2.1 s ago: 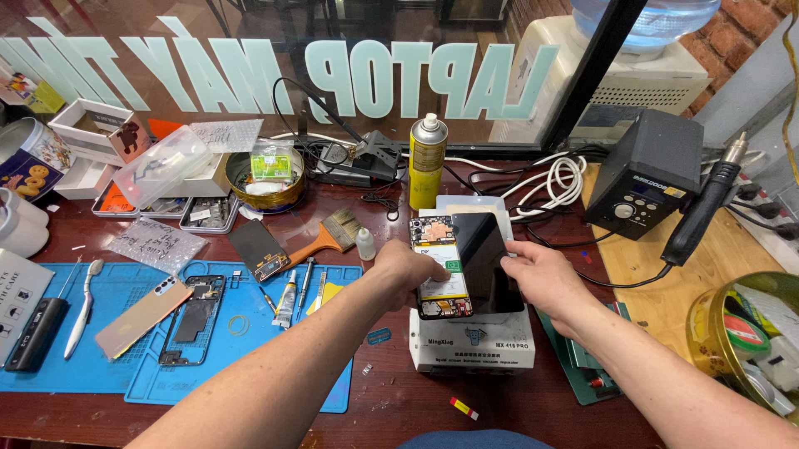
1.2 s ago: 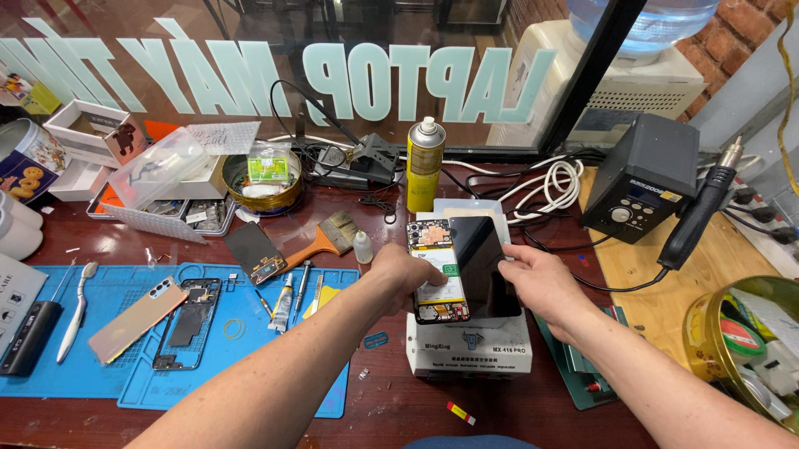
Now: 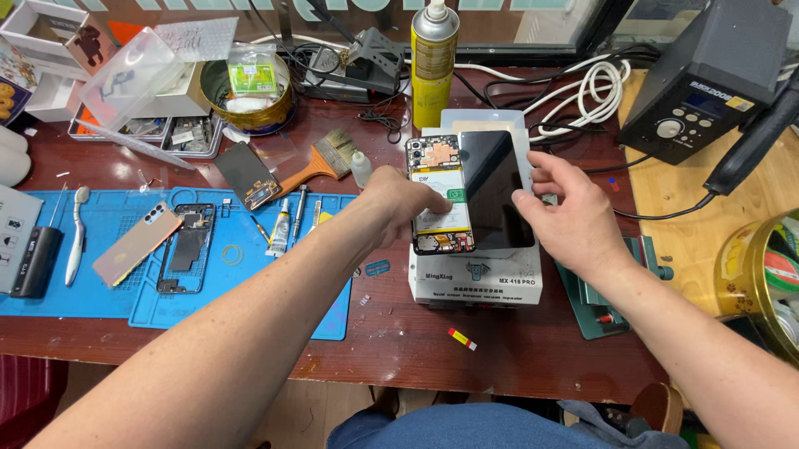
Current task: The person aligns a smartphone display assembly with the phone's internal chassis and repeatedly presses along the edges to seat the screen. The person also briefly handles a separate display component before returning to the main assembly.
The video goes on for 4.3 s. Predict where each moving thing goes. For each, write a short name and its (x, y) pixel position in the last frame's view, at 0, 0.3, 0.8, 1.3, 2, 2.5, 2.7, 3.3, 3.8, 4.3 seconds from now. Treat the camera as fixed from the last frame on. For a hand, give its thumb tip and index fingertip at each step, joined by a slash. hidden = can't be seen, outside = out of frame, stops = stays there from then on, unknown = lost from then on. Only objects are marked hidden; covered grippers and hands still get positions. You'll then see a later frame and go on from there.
right hand: (518, 195)/(530, 155) (512, 194)/(517, 159) (538, 185)/(527, 175) (530, 187)/(524, 176) (530, 183)/(524, 175) (479, 185)/(467, 163) (460, 189)/(447, 162) (457, 188)/(447, 166) (457, 236)/(455, 154) (456, 242)/(461, 154)

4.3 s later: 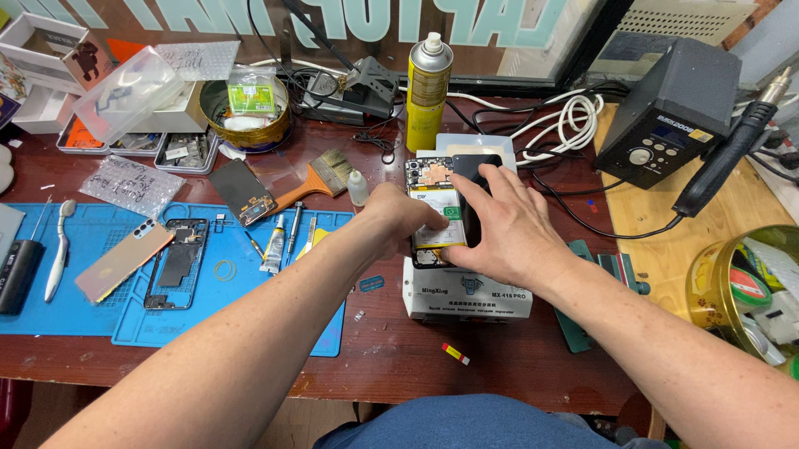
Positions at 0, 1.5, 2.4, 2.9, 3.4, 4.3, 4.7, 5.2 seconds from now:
right hand: (453, 257)/(458, 174) (447, 260)/(445, 187) (535, 192)/(536, 196) (529, 197)/(525, 202) (525, 197)/(520, 203) (524, 198)/(516, 206) (530, 197)/(522, 203) (501, 205)/(511, 184)

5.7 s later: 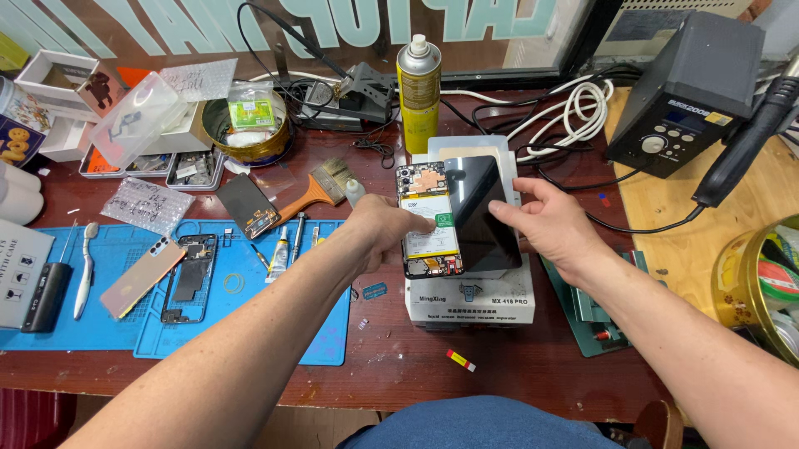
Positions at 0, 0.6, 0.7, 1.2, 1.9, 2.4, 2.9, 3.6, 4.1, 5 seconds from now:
right hand: (498, 209)/(510, 186) (519, 196)/(507, 188) (513, 201)/(513, 181) (498, 214)/(521, 173) (498, 195)/(499, 188) (497, 196)/(493, 201) (497, 199)/(498, 197) stops

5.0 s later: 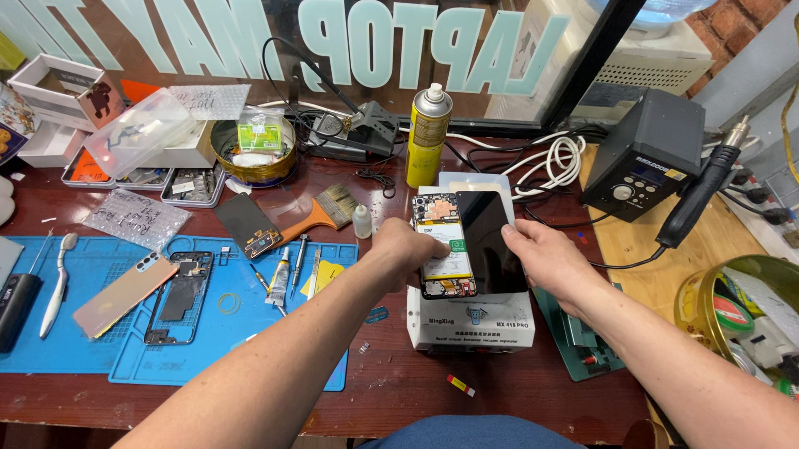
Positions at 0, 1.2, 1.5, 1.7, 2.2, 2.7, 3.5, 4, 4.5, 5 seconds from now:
grey display panel with orange flex cable: (247, 226) (247, 226) (247, 226) (247, 226) (247, 226) (247, 226) (247, 226) (247, 226) (243, 226) (233, 179)
left hand: (446, 249)/(433, 249) (447, 249)/(434, 247) (448, 249)/(435, 249) (445, 250)/(434, 250) (442, 246)/(435, 245) (439, 246)/(436, 248) (440, 226)/(435, 249) (329, 222)/(315, 234) (264, 234)/(227, 241) (219, 187)/(246, 177)
right hand: (505, 231)/(501, 230) (506, 231)/(502, 229) (495, 237)/(527, 195) (461, 272)/(481, 213) (444, 315)/(457, 252) (441, 306)/(448, 257) (420, 304)/(440, 250) stops

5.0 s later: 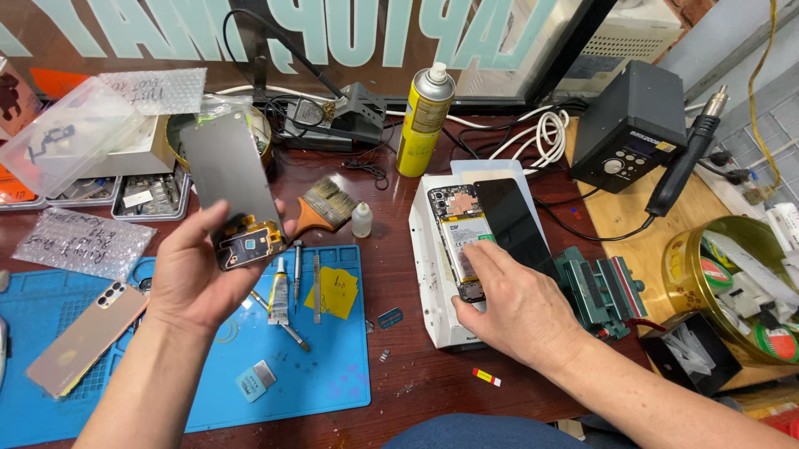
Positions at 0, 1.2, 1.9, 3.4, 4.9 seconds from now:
grey display panel with orange flex cable: (232, 190) (278, 186) (280, 187) (284, 198) (163, 101)
left hand: (220, 202)/(243, 184) (131, 199)/(290, 156) (134, 201)/(290, 159) (141, 201)/(302, 170) (160, 111)/(163, 114)

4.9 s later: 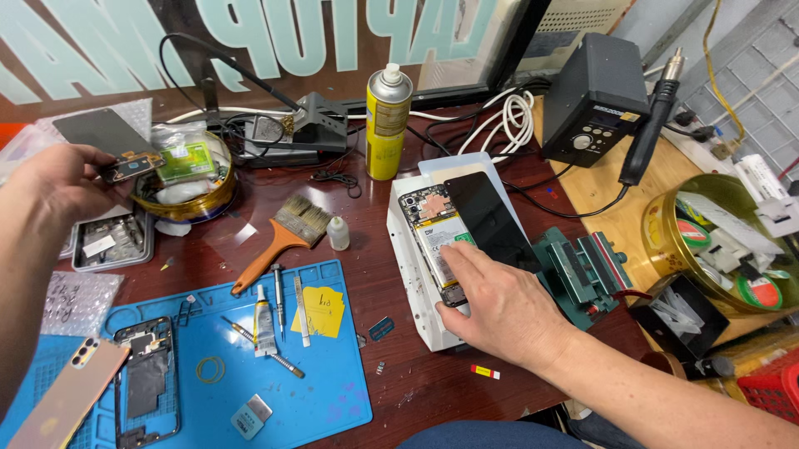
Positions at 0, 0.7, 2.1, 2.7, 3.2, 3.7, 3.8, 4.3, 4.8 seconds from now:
open phone chassis with battery: (437, 243) (437, 243) (463, 244) (466, 246) (470, 246) (468, 244) (468, 243) (466, 241) (453, 244)
glossy black phone screen: (492, 224) (492, 224) (502, 227) (504, 229) (505, 228) (500, 228) (501, 227) (509, 226) (490, 228)
left hand: (110, 152)/(114, 154) (144, 164)/(139, 162) (455, 244)/(432, 234) (455, 244)/(420, 241) (473, 264)/(393, 216) (476, 282)/(388, 208) (475, 281)/(389, 209) (470, 264)/(380, 213) (436, 243)/(422, 238)
right hand: (442, 308)/(452, 248) (439, 308)/(448, 249) (544, 208)/(534, 203) (523, 234)/(509, 207) (512, 238)/(504, 203) (507, 236)/(495, 214) (506, 236)/(494, 214) (510, 225)/(505, 185) (455, 233)/(432, 212)

